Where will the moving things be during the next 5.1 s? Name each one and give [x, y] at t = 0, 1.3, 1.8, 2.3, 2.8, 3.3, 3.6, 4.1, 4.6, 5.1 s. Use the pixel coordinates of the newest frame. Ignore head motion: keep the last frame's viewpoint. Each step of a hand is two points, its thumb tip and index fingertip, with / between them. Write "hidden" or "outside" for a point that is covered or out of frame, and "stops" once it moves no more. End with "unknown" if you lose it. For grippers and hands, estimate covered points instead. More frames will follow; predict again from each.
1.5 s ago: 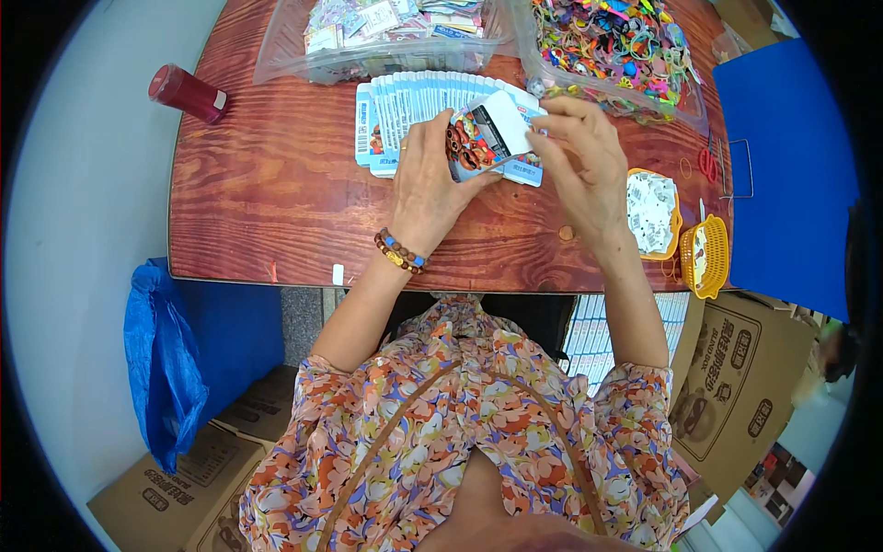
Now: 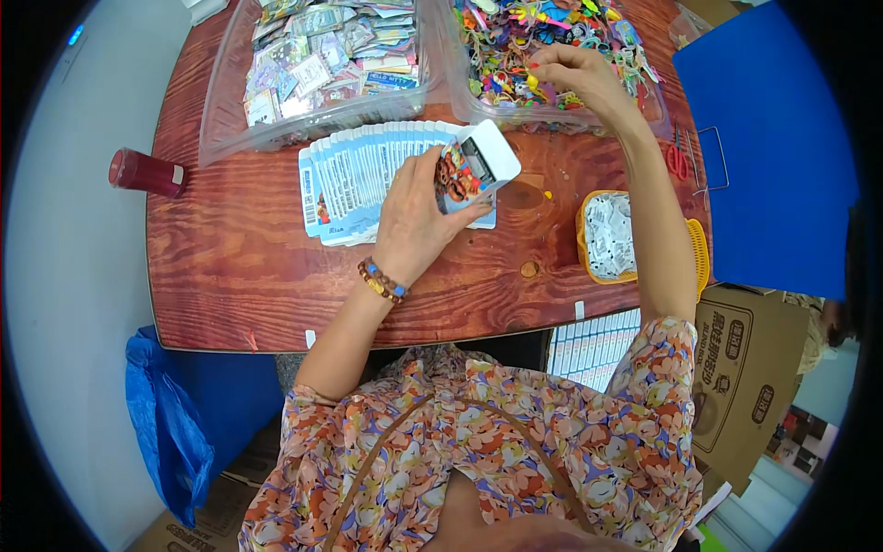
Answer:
blue cartoon-printed small box: [466, 171] [481, 188] [474, 197] [491, 215] [522, 248] [534, 250] [533, 252] [533, 252] [556, 249] [553, 246]
dark card packet: [475, 159] [490, 177] [497, 190] [503, 203] [533, 239] [544, 241] [544, 244] [542, 244] hidden hidden
small white sachet: hidden hidden hidden hidden hidden hidden hidden [601, 227] [593, 230] [576, 229]
left hand: [482, 210]/[443, 148] [489, 227]/[454, 167] [484, 234]/[449, 176] [501, 251]/[476, 190] [527, 287]/[512, 225] [534, 287]/[522, 224] [532, 288]/[523, 225] [531, 287]/[522, 223] [546, 282]/[540, 223] [550, 278]/[542, 219]
right hand: [535, 75]/[532, 79] [583, 121]/[573, 130] [547, 187]/[532, 171] [626, 199]/[616, 174] [600, 233]/[607, 225] [624, 230]/[618, 229] [601, 230]/[603, 224] [598, 231]/[601, 227] [600, 241]/[601, 240] [577, 241]/[570, 226]

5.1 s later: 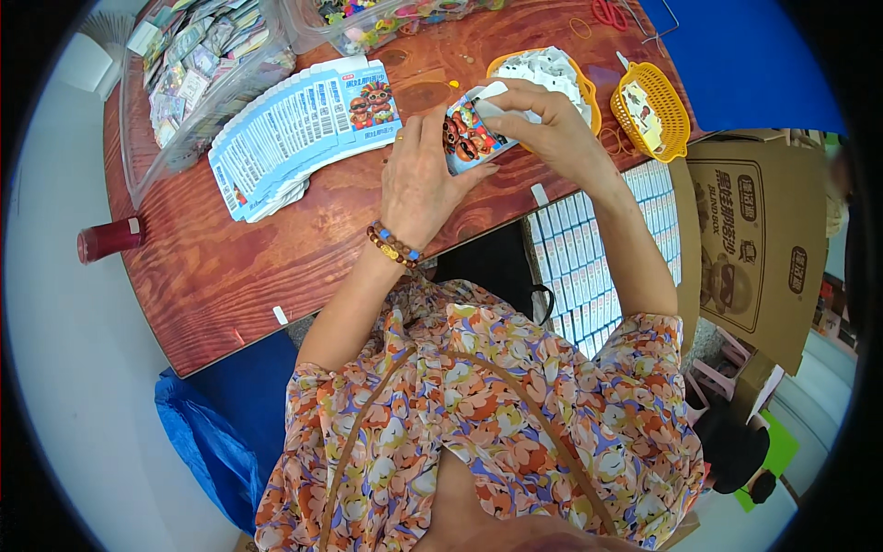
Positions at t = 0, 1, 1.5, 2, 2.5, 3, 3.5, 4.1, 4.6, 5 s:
blue cartoon-printed small box: [472, 134] [449, 139] [464, 136] [427, 121] [422, 132] [412, 178] [413, 198] [414, 209] [417, 213] [419, 226]
pale yellow picture card: hidden [645, 119] [492, 110] hidden hidden hidden hidden hidden hidden hidden
left hand: [485, 170]/[446, 109] [471, 174]/[428, 117] [478, 173]/[436, 115] [453, 155]/[394, 102] [424, 157]/[379, 108] [395, 176]/[386, 144] [397, 188]/[392, 163] [404, 197]/[374, 159] [408, 202]/[395, 158] [412, 212]/[410, 182]
right hand: [493, 117]/[480, 105] [649, 99]/[651, 104] [519, 109]/[516, 97] [459, 142]/[460, 107] [450, 130]/[440, 104] [437, 150]/[431, 137] [425, 153]/[419, 154] [428, 174]/[412, 164] [441, 194]/[414, 169] [450, 204]/[421, 185]

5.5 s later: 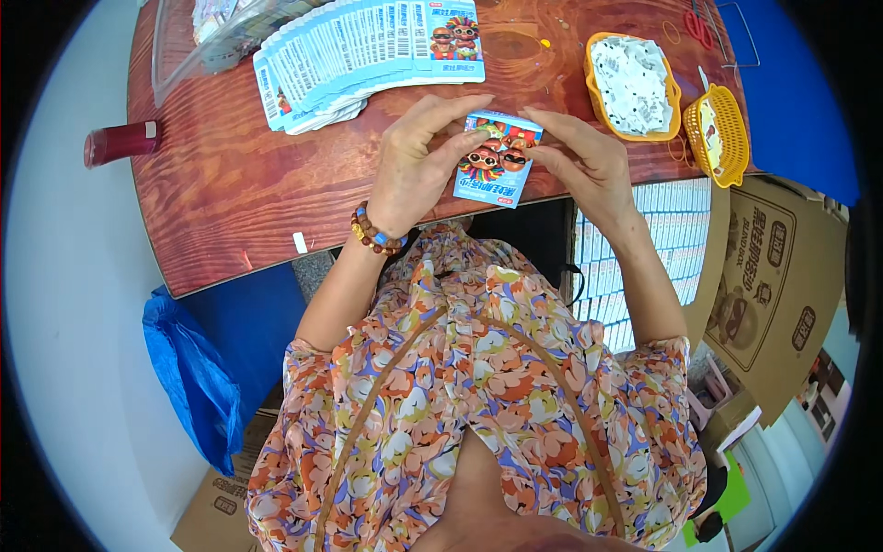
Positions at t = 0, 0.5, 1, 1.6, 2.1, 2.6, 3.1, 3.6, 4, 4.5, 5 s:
blue cartoon-printed small box: [498, 160] [509, 176] [666, 300] hidden hidden hidden hidden hidden hidden hidden hidden
blue cartoon-printed small box: [454, 39] [454, 39] [454, 39] [454, 39] [454, 39] [471, 80] [471, 73] [445, 83] [441, 99] [442, 126] [450, 143]
left hand: [481, 141]/[484, 103] [494, 155]/[500, 134] [556, 225]/[569, 191] [422, 71]/[401, 25] [425, 93]/[427, 46] [415, 114]/[414, 66] [481, 118]/[422, 44] [461, 97]/[423, 71] [437, 102]/[400, 48] [432, 119]/[418, 68] [441, 132]/[424, 74]
right hand: [535, 155]/[528, 117] [531, 167]/[524, 138] [667, 293]/[671, 295] [671, 305]/[675, 306] [565, 113]/[562, 84] [478, 38]/[480, 16] [499, 17]/[492, 14] [484, 71]/[483, 39] [481, 62]/[470, 47] [476, 68]/[465, 64] [474, 68]/[458, 63]

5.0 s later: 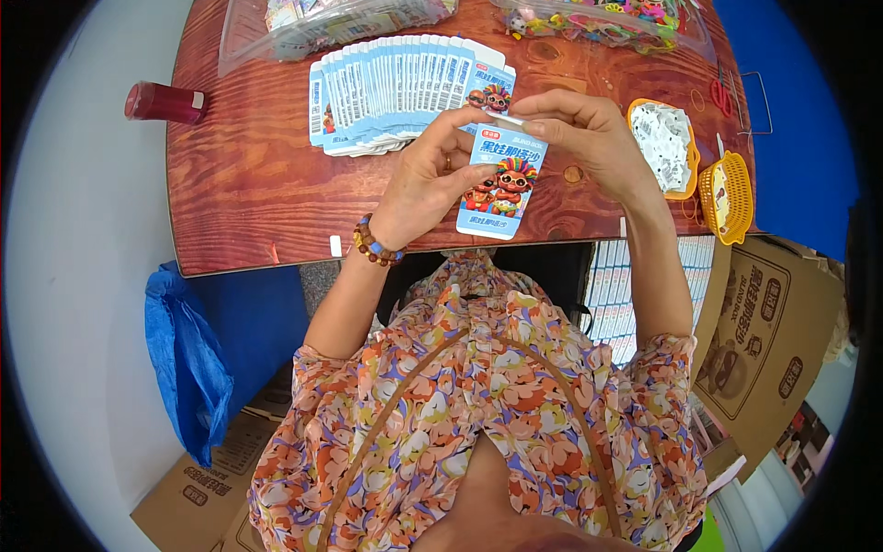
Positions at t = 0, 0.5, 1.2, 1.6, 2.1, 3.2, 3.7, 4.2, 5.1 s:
blue cartoon-printed small box: [499, 182] [505, 185] [509, 188] [501, 187] [500, 188] [352, 118] [349, 109] [415, 94] [457, 93]
pink-edged card packet: hidden hidden hidden hidden hidden outside outside [450, 69] hidden
left hand: [492, 171]/[486, 118] [502, 175]/[487, 115] [504, 180]/[503, 125] [494, 179]/[490, 128] [491, 178]/[491, 135] [402, 135]/[337, 93] [401, 133]/[339, 96] [450, 126]/[391, 69] [470, 132]/[431, 72]
right hand: [532, 122]/[517, 115] [538, 141]/[522, 128] [539, 159]/[526, 128] [530, 157]/[517, 132] [525, 160]/[513, 140] outside outside [471, 46]/[478, 45] outside

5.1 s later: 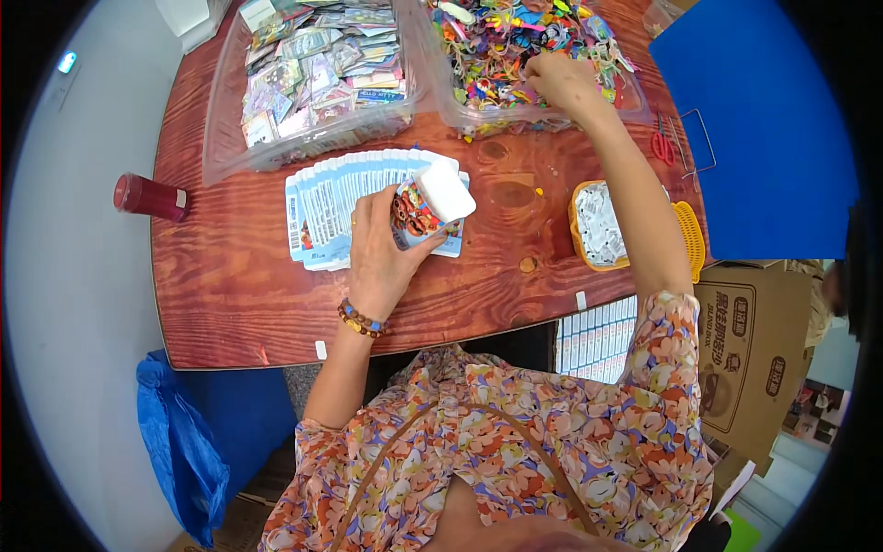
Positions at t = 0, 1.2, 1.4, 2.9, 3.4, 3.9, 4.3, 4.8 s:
blue cartoon-printed small box: [422, 208] [451, 189] [457, 187] [513, 224] [529, 233] [544, 235] [553, 231] [567, 229]
small colorful plastic toy: [528, 69] [464, 160] hidden hidden hidden hidden hidden hidden
small white sachet: hidden hidden hidden hidden hidden hidden [648, 203] [615, 216]
left hand: [436, 239]/[398, 186] [468, 222]/[431, 169] [469, 222]/[431, 171] [520, 254]/[496, 199] [533, 265]/[514, 209] [547, 267]/[531, 209] [553, 265]/[538, 207] [559, 260]/[554, 201]
right hand: [528, 74]/[531, 70] [478, 159]/[482, 151] [535, 91]/[534, 83] [623, 211]/[626, 203] [628, 199]/[626, 192] [627, 203]/[629, 199] [647, 203]/[643, 208] [626, 225]/[619, 220]

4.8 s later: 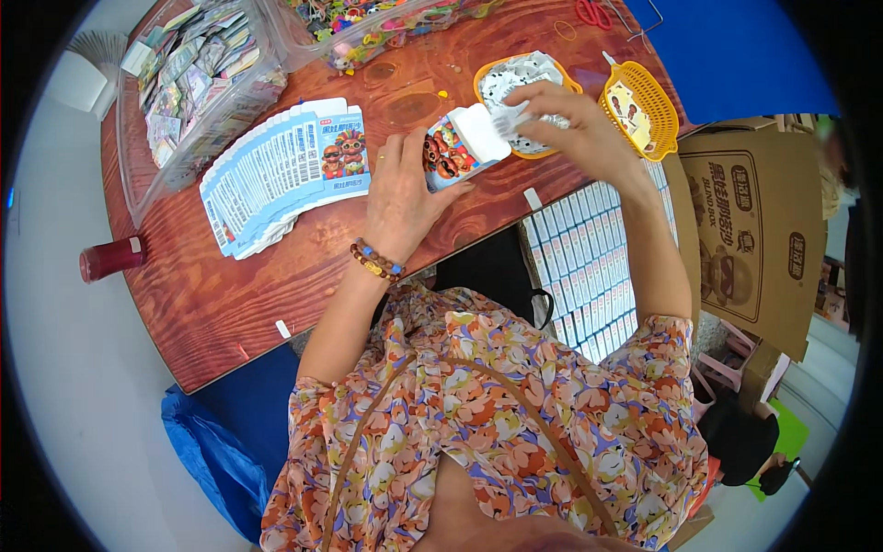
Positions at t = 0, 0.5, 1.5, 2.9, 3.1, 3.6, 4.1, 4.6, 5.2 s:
blue cartoon-printed small box: [455, 152] [453, 141] [433, 296] [526, 290] [550, 284] [570, 281] [593, 259] [564, 273] [547, 281]
left hand: [461, 189]/[424, 128] [475, 177]/[432, 127] [407, 275]/[404, 236] [511, 282]/[520, 252] [537, 280]/[548, 247] [555, 280]/[560, 248] [589, 259]/[589, 222] [566, 273]/[550, 224] [550, 281]/[532, 229]
right hand: [524, 125]/[518, 122] [500, 151]/[503, 126] [455, 298]/[464, 281] [564, 242]/[550, 247] [579, 253]/[560, 244] [598, 259]/[582, 252] [622, 237]/[608, 222] [594, 250]/[582, 237] [578, 255]/[569, 238]

